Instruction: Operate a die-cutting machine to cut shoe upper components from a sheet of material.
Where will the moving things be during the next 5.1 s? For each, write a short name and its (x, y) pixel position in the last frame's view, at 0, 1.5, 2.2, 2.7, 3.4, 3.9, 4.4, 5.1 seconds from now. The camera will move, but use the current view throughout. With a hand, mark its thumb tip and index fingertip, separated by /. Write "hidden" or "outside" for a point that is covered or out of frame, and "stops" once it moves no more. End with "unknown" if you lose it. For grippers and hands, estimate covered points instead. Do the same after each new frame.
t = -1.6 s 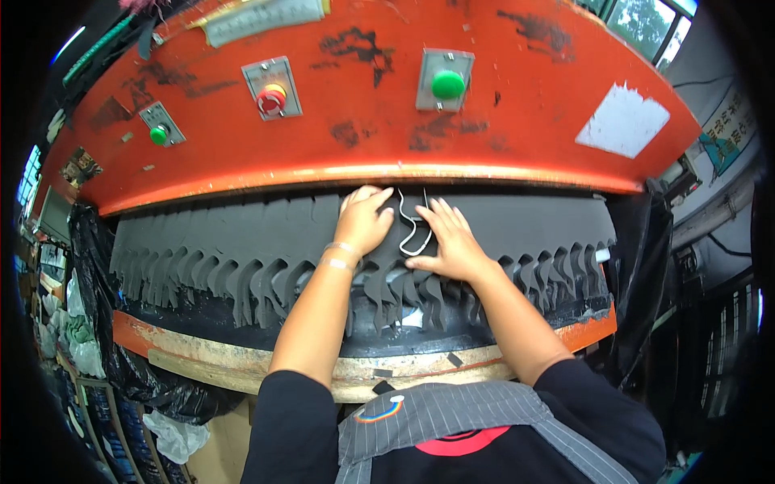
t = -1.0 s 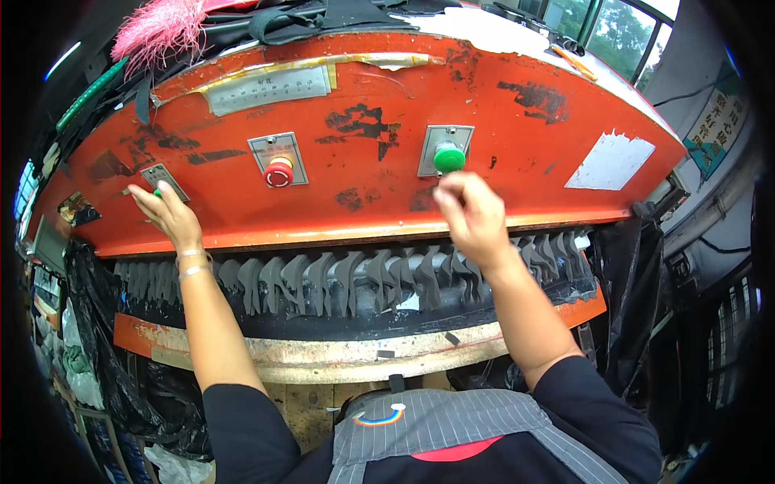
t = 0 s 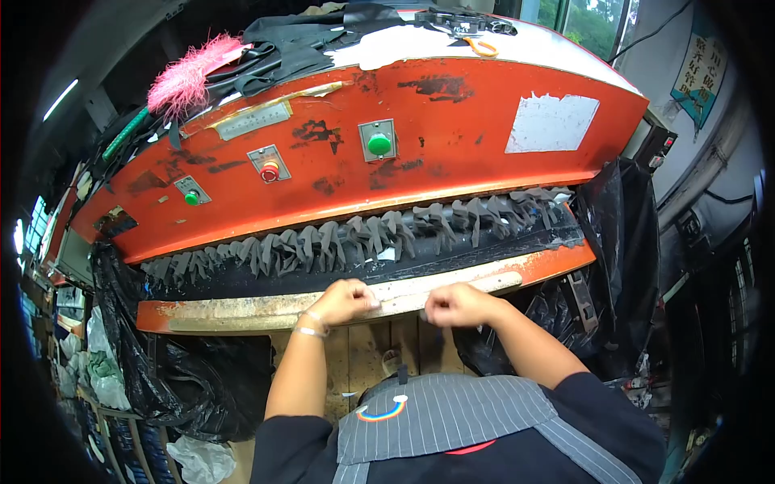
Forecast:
curved metal cutting die: hidden (363, 198) (391, 194) (391, 192) (410, 208) stops
left hand: (377, 308)/(371, 309) (372, 229)/(359, 214) (373, 198)/(377, 189) (375, 198)/(380, 188) (188, 196)/(174, 198) (230, 238)/(214, 230) (451, 329)/(440, 319) (456, 299)/(447, 293)
right hand: (435, 319)/(436, 314) (379, 213)/(376, 205) (399, 207)/(393, 200) (389, 232)/(396, 195) (361, 174)/(367, 156) (393, 244)/(397, 240) (505, 316)/(504, 292) (525, 295)/(532, 272)

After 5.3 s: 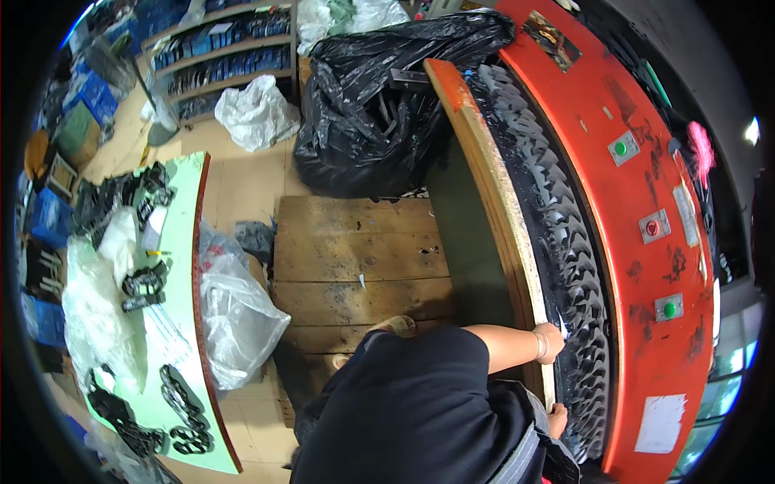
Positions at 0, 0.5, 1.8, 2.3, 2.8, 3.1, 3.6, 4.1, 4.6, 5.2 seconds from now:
curved metal cutting die: (595, 315) (595, 315) (607, 323) (612, 316) (618, 312) stops
left hand: (548, 356)/(547, 352) (591, 350)/(594, 340) (600, 305)/(604, 304) (601, 302)/(604, 304) (611, 272)/(614, 270) (618, 129)/(612, 114) (622, 147)/(616, 123) (591, 334)/(606, 329) (585, 347)/(579, 338) (575, 366)/(568, 351)
right hand: (536, 410)/(551, 412) (596, 367)/(601, 362) (602, 330)/(604, 323) (587, 324)/(605, 322) (592, 324)/(612, 324) (648, 300)/(657, 303) (632, 307)/(631, 312) (593, 353)/(592, 356) (585, 375)/(580, 379) (572, 390)/(566, 389)

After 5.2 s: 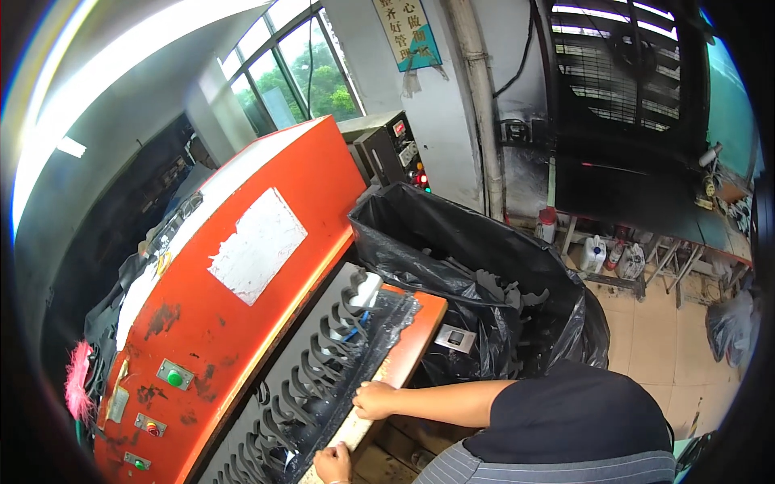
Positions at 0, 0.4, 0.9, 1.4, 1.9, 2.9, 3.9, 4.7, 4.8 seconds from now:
curved metal cutting die: (263, 393) (278, 407) (284, 406) (302, 401) (306, 408) (264, 436) hidden hidden hidden
left hand: (341, 446)/(337, 454) (303, 430)/(287, 427) (302, 421)/(284, 426) (301, 418)/(299, 409) (306, 422)/(302, 410) outside (330, 467)/(327, 467) outside outside
right hand: (359, 412)/(363, 406) (292, 412)/(289, 407) (300, 412)/(298, 409) (310, 409)/(305, 407) (335, 437)/(314, 409) (245, 429)/(225, 416) (336, 450)/(335, 448) (363, 449)/(342, 442) (364, 445)/(343, 438)

